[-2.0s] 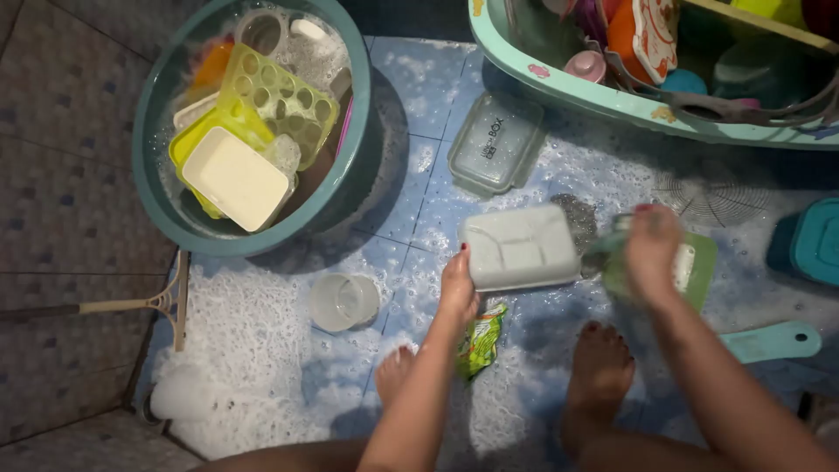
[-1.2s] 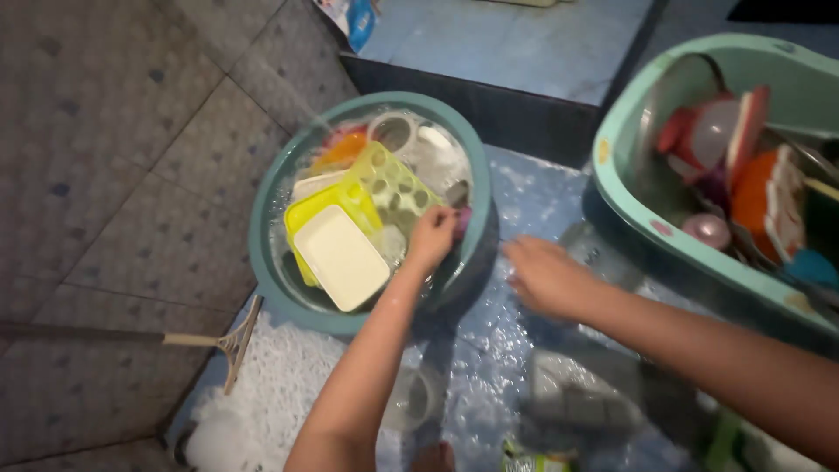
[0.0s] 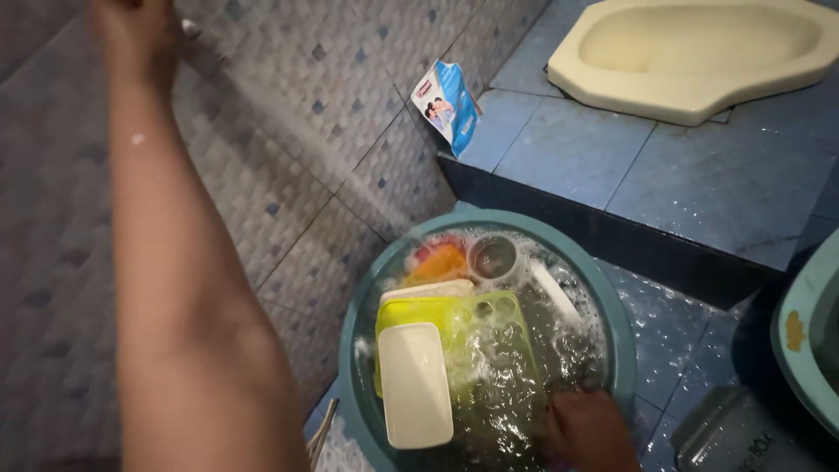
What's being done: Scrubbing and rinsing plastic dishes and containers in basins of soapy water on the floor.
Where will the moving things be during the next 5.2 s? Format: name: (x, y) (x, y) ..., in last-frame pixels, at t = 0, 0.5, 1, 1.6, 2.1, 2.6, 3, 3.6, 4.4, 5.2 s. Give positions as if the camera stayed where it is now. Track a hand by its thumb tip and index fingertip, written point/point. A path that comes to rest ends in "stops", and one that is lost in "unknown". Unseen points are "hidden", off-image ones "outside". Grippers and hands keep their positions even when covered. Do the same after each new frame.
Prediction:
translucent green ice cube tray: (498, 361) (498, 361) (506, 331) (549, 390) stops
pink plastic lid: hidden (552, 433) (595, 445) outside stops
left hand: outside (307, 70)/(261, 41) (561, 332)/(559, 295) outside outside outside outside outside outside outside
right hand: (549, 411)/(556, 409) (540, 394)/(551, 382) (598, 435)/(598, 410) outside outside outside outside outside outside outside

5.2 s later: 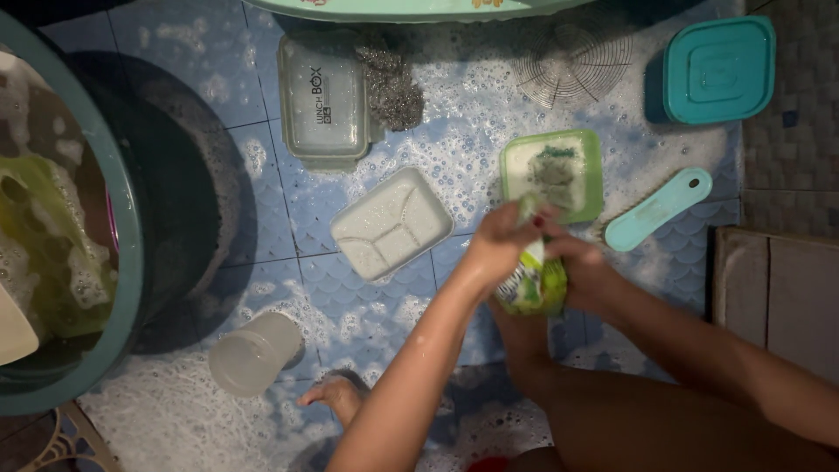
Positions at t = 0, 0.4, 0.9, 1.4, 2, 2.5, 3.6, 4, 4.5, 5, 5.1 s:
grey divided lunch box: (391, 223) (391, 223) (391, 223) (391, 223) (391, 223) (391, 223) (369, 203) (414, 180) (439, 149) (450, 138) (450, 136)
green scouring sponge: (554, 169) (554, 169) (554, 169) (554, 169) (546, 171) (535, 153) (525, 165) (527, 162) (531, 157) (476, 168) (462, 171)
green dish soap pouch: (531, 273) (543, 266) (562, 273) (567, 249) (483, 252) (478, 238) (338, 317) stops
left hand: (541, 229)/(549, 211) (555, 218)/(557, 224) (568, 208)/(572, 217) (537, 179)/(558, 193) (513, 209)/(504, 224) (515, 205)/(516, 207) (373, 218)/(313, 215) (404, 180)/(356, 187) (389, 149)/(385, 168) (389, 124)/(387, 137) (388, 117)/(391, 137)
right hand: (545, 240)/(523, 228) (551, 222)/(529, 224) (570, 233)/(546, 227) (556, 206)/(577, 235) (540, 194)/(547, 170) (531, 193)/(529, 163) (531, 176)/(535, 138) (530, 152)/(550, 166) (535, 147)/(557, 158) (555, 177)/(563, 167) (557, 179)/(565, 176)

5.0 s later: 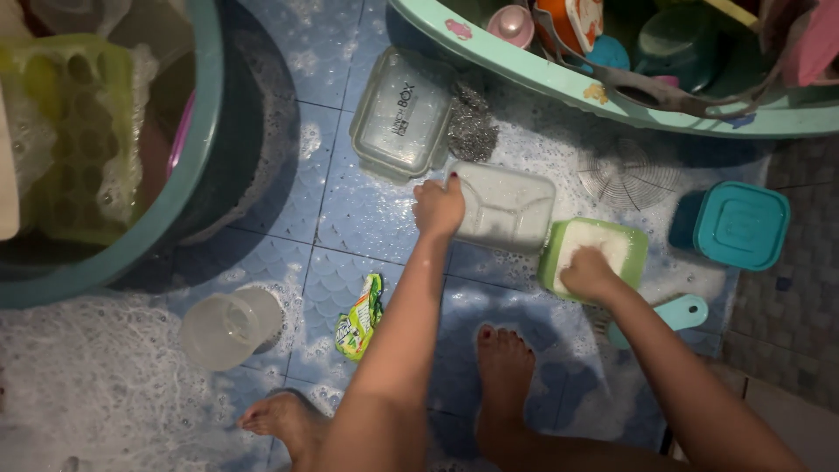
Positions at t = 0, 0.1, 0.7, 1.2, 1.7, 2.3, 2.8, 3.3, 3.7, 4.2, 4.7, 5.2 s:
grey divided lunch box: (501, 207) (500, 206) (486, 190) (447, 229) (455, 231) (439, 212) (453, 242) (483, 258) (497, 232) (459, 255) (475, 256) (471, 243)
green scouring sponge: (533, 241) (524, 239) (455, 226) (466, 189) (470, 185) (474, 179) (485, 188) (567, 203) (452, 258) (454, 240) (501, 231) (503, 206)
left hand: (453, 174)/(441, 184) (453, 168)/(443, 185) (411, 220)/(442, 206) (393, 238)/(422, 223) (389, 235)/(423, 225) (378, 228)/(416, 225) (384, 247)/(418, 243) (393, 249)/(411, 274) (441, 236)/(442, 262) (399, 242)/(406, 272) (439, 264)/(443, 263) (433, 235)/(433, 248)
right hand: (567, 273)/(575, 266) (567, 275)/(572, 275) (471, 240)/(470, 204) (466, 206)/(464, 190) (487, 200)/(475, 180) (467, 232)/(457, 217) (486, 191)/(478, 188) (550, 196)/(542, 198) (451, 249)/(447, 243) (454, 236)/(452, 227) (497, 214)/(489, 213) (498, 198)/(482, 199)

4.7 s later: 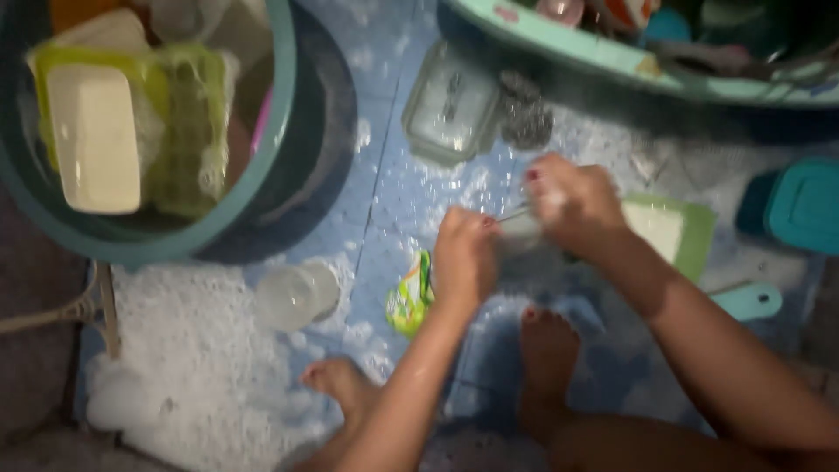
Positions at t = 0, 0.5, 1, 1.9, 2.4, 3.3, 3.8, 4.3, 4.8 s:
grey divided lunch box: (519, 232) (517, 221) (485, 229) (500, 225) (481, 235) (482, 208) (483, 212) (476, 213) (487, 226)
green scouring sponge: (545, 199) (547, 178) hidden hidden hidden (473, 232) (488, 230) (483, 194) (516, 194)
left hand: (483, 233)/(488, 232) (477, 205)/(478, 219) (444, 202)/(463, 236) (446, 223)/(459, 247) (444, 239)/(466, 248) (456, 218)/(467, 217) (455, 215)/(467, 216) (472, 218)/(468, 222) (474, 226)/(466, 227)
right hand: (541, 183)/(533, 183) (543, 170)/(526, 173) (494, 201)/(487, 191) (631, 246)/(642, 230) (502, 224)/(501, 214) (493, 255)/(478, 244) (505, 230)/(490, 220) (489, 208)/(490, 207) (521, 218)/(515, 207)

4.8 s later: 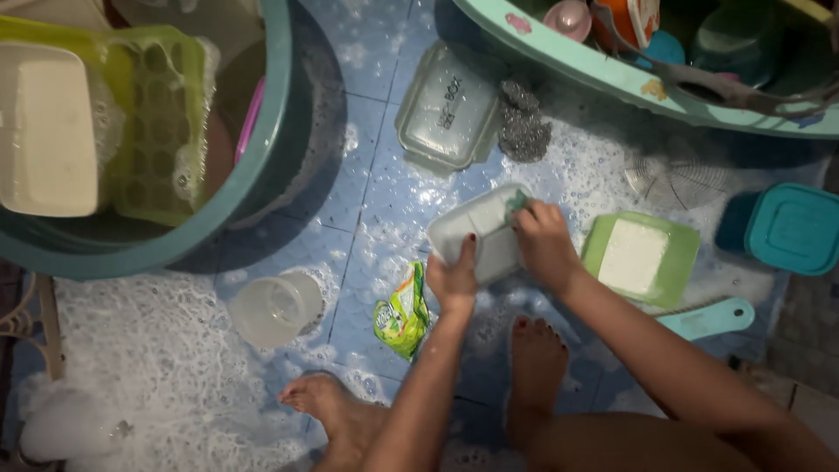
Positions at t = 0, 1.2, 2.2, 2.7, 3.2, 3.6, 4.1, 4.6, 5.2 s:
grey divided lunch box: (482, 236) (545, 266) (532, 199) (535, 127) (527, 124) (546, 181) (548, 216) (456, 204) (478, 253)
green scouring sponge: (516, 206) (633, 221) (555, 277) (572, 279) (535, 245) (565, 227) (615, 234) (508, 275) (614, 275)
left hand: (470, 236)/(460, 236) (462, 282)/(476, 258) (478, 246)/(460, 217) (503, 204)/(464, 164) (504, 243)/(498, 207) (516, 269)/(512, 234) (511, 291)/(516, 267) (455, 242)/(462, 230) (455, 272)/(446, 244)
right hand: (520, 230)/(515, 219) (672, 210)/(656, 210) (596, 293)/(599, 243) (605, 252)/(583, 234) (545, 235)/(567, 235) (578, 220)/(599, 211) (617, 235)/(639, 214) (540, 274)/(543, 263) (615, 264)/(613, 256)

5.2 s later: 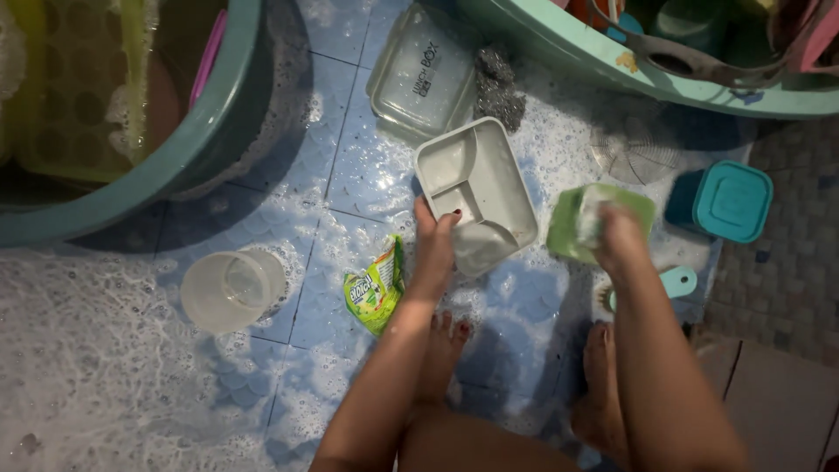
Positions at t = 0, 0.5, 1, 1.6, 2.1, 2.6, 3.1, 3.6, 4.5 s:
grey divided lunch box: (476, 195) (479, 217) (476, 218) (476, 212) (478, 211) (477, 211) (477, 215) (476, 208) (475, 188)
green scouring sponge: (593, 223) (488, 205) (484, 205) (485, 228) (501, 218) (473, 216) (487, 273) (486, 194) (457, 262)
left hand: (454, 215)/(439, 189) (442, 219)/(442, 199) (434, 218)/(435, 194) (437, 215)/(435, 192) (436, 215)/(437, 196) (436, 216)/(435, 193) (435, 218)/(434, 199) (435, 213)/(433, 191) (455, 235)/(443, 217)
right hand: (595, 212)/(590, 206) (500, 209)/(500, 188) (493, 230)/(485, 221) (493, 272)/(481, 246) (483, 245)/(494, 202) (494, 246)/(482, 232) (498, 278)/(495, 263) (493, 209)/(492, 200) (449, 267)/(459, 256)

